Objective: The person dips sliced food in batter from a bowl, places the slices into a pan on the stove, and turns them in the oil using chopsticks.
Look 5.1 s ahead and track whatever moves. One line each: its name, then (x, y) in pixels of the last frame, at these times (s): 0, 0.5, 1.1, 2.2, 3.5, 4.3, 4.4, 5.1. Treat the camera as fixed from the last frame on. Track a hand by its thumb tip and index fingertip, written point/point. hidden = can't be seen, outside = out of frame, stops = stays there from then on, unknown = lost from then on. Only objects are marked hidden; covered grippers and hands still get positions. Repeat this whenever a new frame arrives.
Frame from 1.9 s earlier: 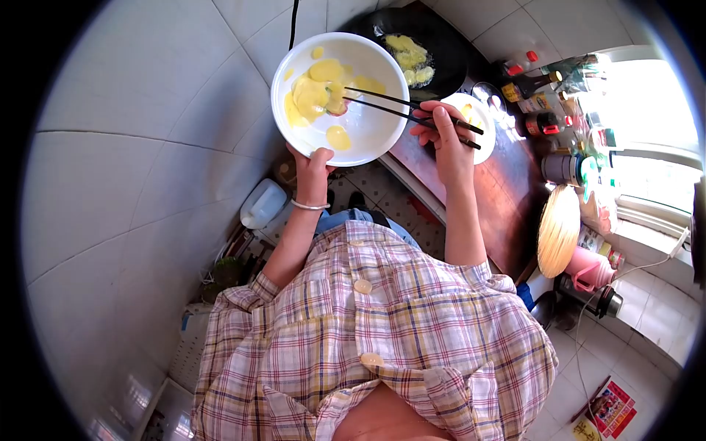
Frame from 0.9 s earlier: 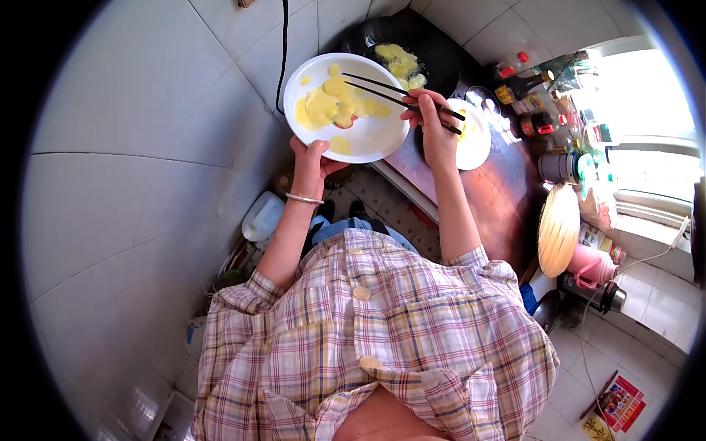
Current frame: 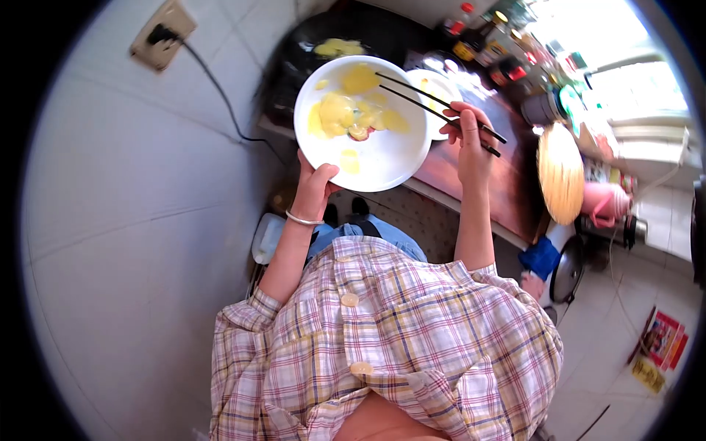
white bowl with flower print: (362, 123) (470, 185) (471, 163) (413, 133) stops
pair of black chopsticks: (440, 109) (500, 198) (494, 191) (488, 191) (442, 148) (452, 145) (465, 145) (391, 49)
white plate of fried slices: (435, 99) (435, 99) (435, 99) (479, 106) stops
left hand: (333, 166)/(327, 141) (443, 197)/(446, 193) (449, 170)/(449, 167) (460, 125)/(456, 125) (393, 131)/(398, 121) (402, 117)/(409, 112) (405, 117)/(411, 115) (403, 119)/(403, 118)
right hand: (468, 112)/(454, 106) (512, 199)/(503, 196) (508, 195)/(501, 192) (503, 194)/(496, 191) (456, 146)/(447, 146) (463, 141)/(456, 142) (479, 142)/(471, 143) (395, 41)/(390, 43)

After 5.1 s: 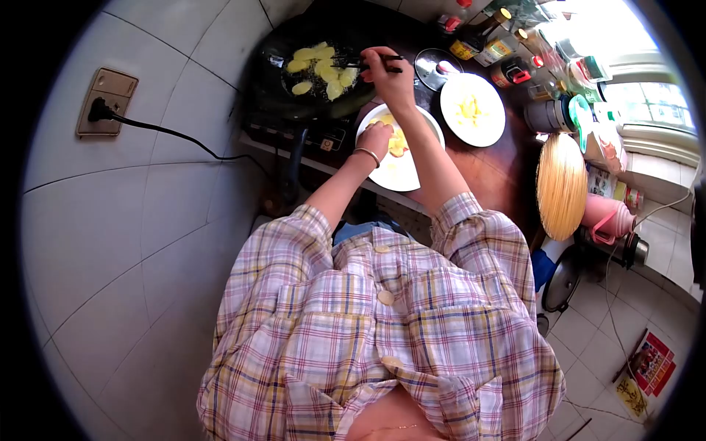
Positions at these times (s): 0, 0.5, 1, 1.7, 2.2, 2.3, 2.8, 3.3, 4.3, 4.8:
pair of black chopsticks: (366, 63) (444, 151) (423, 159) (445, 174) (461, 162) (455, 156) (419, 87) (395, 65) (364, 83) (344, 98)
small stack of potato slices: hidden hidden hidden hidden (403, 127) (400, 121) (336, 118) (304, 115) (280, 121) (286, 123)
thin potato slice: hidden hidden hidden hidden hidden hidden (359, 64) (335, 78) hidden hidden
left hand: (387, 134)/(388, 133) (312, 77)/(310, 75) (379, 87)/(386, 77) (385, 143)/(385, 136) (404, 127)/(403, 117) (401, 124)/(400, 112) (337, 113)/(335, 104) (300, 113)/(301, 105) (269, 112)/(268, 106) (282, 115)/(275, 100)
right hand: (370, 54)/(365, 55) (458, 149)/(449, 147) (430, 156)/(424, 154) (456, 173)/(449, 169) (488, 173)/(479, 167) (484, 168)/(475, 162) (448, 90)/(437, 88) (400, 52)/(391, 51) (389, 73)/(378, 75) (376, 85)/(362, 86)

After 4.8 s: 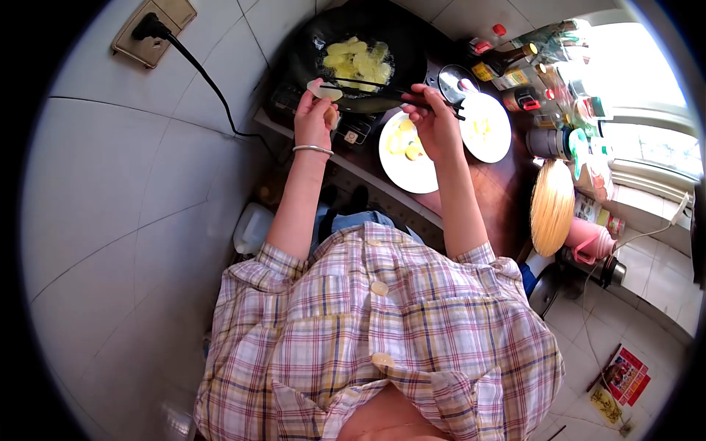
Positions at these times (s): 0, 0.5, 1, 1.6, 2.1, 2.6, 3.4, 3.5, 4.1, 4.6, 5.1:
pair of black chopsticks: (397, 95) (370, 72) (393, 105) (389, 111) (403, 95) (356, 78) (389, 80) (412, 79) (451, 175) (453, 175) (451, 163)
small stack of potato slices: (329, 106) (325, 112) (319, 99) (312, 97) hidden hidden hidden hidden hidden hidden hidden
left hand: (327, 98)/(321, 81) (319, 109)/(307, 91) (312, 96)/(296, 79) (308, 102)/(291, 86) (292, 99)/(281, 92) (281, 114)/(271, 105) (387, 151)/(390, 141) (391, 160)/(391, 152) (404, 148)/(406, 138) (403, 145)/(403, 140) (416, 147)/(409, 138)
right hand: (430, 91)/(416, 88) (389, 63)/(381, 65) (426, 100)/(412, 98) (420, 106)/(406, 104) (421, 86)/(409, 87) (356, 72)/(353, 72) (391, 75)/(387, 76) (419, 75)/(410, 74) (461, 174)/(454, 172) (462, 174)/(454, 171) (466, 165)/(459, 162)

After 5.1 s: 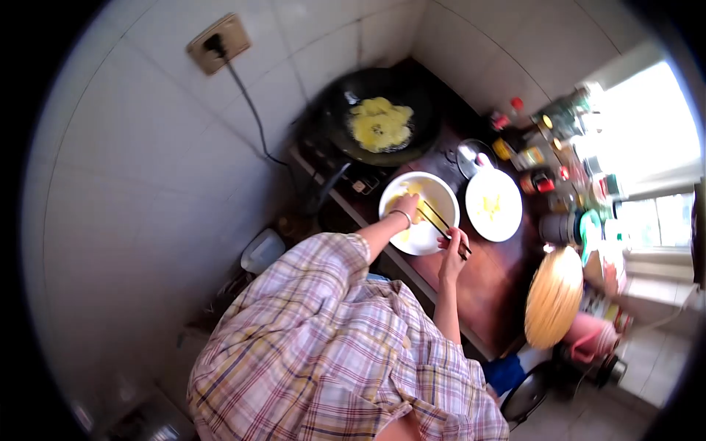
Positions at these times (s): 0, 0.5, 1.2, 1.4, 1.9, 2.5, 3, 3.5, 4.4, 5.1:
pair of black chopsticks: (443, 227) (460, 237) (447, 181) (407, 136) (392, 173) (401, 162) (413, 155) (452, 178) (454, 242) (454, 243)
small stack of potato slices: hidden (420, 192) (396, 194) (375, 189) (338, 150) (343, 142) (344, 137) hidden hidden hidden
left hand: (420, 212)/(415, 202) (421, 198)/(421, 194) (400, 186)/(406, 184) (376, 185)/(380, 172) (328, 146)/(328, 140) (330, 142)/(331, 139) (335, 135)/(338, 131) (350, 114)/(358, 107) (423, 218)/(427, 206) (421, 203)/(425, 204)
right hand: (457, 231)/(451, 228) (479, 250)/(473, 243) (471, 189)/(462, 185) (417, 130)/(410, 129) (424, 178)/(413, 175) (432, 168)/(421, 164) (429, 154)/(420, 154) (463, 178)/(456, 174) (465, 243)/(458, 239) (475, 258)/(468, 251)

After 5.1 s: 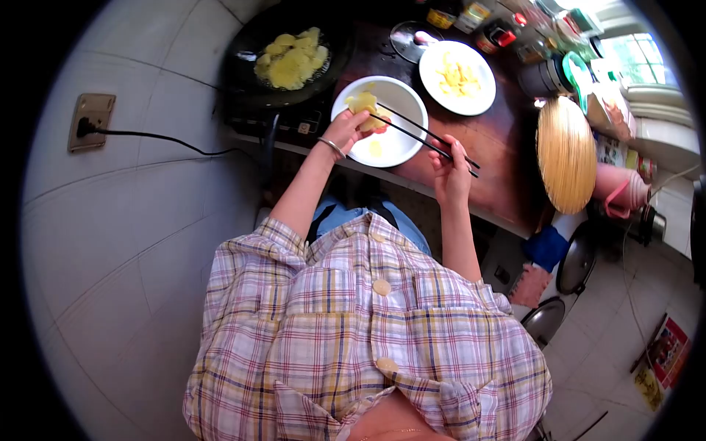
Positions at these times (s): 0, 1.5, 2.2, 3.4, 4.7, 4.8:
pair of black chopsticks: (426, 137) (405, 110) (411, 89) (346, 76) (400, 97) (411, 107)
small stack of potato slices: (363, 107) (344, 102) (346, 104) (298, 102) hidden hidden
left hand: (368, 112)/(375, 110) (336, 102)/(352, 99) (343, 108)/(356, 104) (297, 99)/(306, 92) (256, 67)/(262, 61) (248, 53)/(256, 44)
right hand: (458, 144)/(446, 139) (440, 118)/(426, 115) (442, 93)/(429, 92) (380, 55)/(365, 62) (425, 94)/(412, 95) (438, 106)/(425, 105)

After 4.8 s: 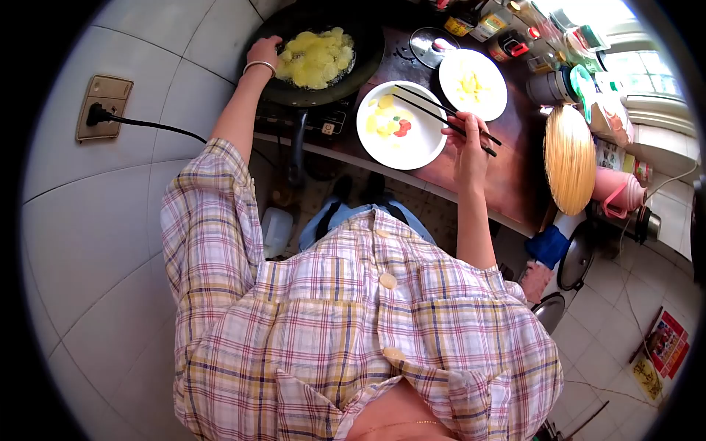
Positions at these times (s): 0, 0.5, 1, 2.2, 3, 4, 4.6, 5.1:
pair of black chopsticks: (446, 116) (427, 141) (436, 139) (477, 119) (410, 165) (421, 165) (420, 161) (418, 156)
fried potato chip: hidden hidden hidden hidden (377, 151) (375, 145) (371, 133) (362, 126)
left hand: (271, 49)/(280, 40) (380, 155)/(377, 149) (369, 140)/(365, 131) (357, 152)/(355, 144) (376, 151)/(361, 146) (372, 145)/(365, 145) (363, 138)/(357, 137) (367, 134)/(363, 132)
right hand: (471, 117)/(458, 115) (436, 139)/(430, 136) (455, 136)/(445, 136) (465, 102)/(456, 104) (409, 166)/(408, 163) (424, 161)/(418, 160) (427, 160)/(421, 157) (428, 156)/(420, 155)

